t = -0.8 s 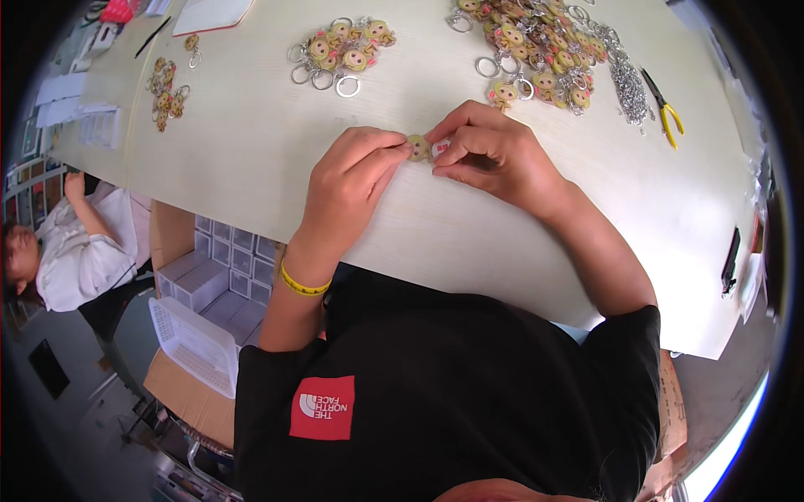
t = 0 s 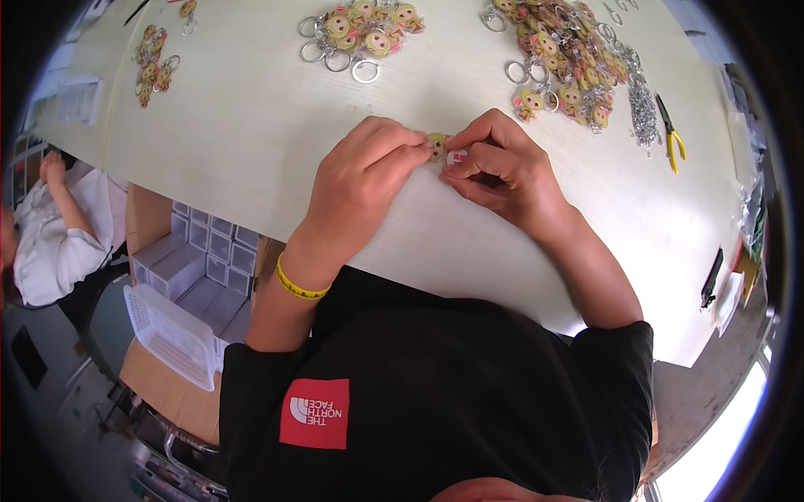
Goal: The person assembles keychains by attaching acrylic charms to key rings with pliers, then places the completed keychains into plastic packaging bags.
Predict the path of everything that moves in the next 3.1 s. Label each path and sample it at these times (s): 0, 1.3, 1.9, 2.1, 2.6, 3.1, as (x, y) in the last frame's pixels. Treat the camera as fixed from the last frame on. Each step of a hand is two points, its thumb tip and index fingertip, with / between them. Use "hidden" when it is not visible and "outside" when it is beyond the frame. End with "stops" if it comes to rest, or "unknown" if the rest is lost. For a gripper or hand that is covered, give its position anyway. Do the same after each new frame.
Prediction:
small clear protective film: (457, 157) (447, 154) (442, 154) (467, 137) hidden hidden
left hand: (414, 160)/(422, 151) (421, 168)/(420, 165) (420, 166)/(418, 163) (411, 154)/(412, 149) outside (487, 14)/outside
right hand: (453, 178)/(459, 173) (444, 177)/(449, 172) (443, 174)/(451, 168) (461, 157)/(470, 153) (452, 160)/(466, 155) (447, 165)/(460, 158)

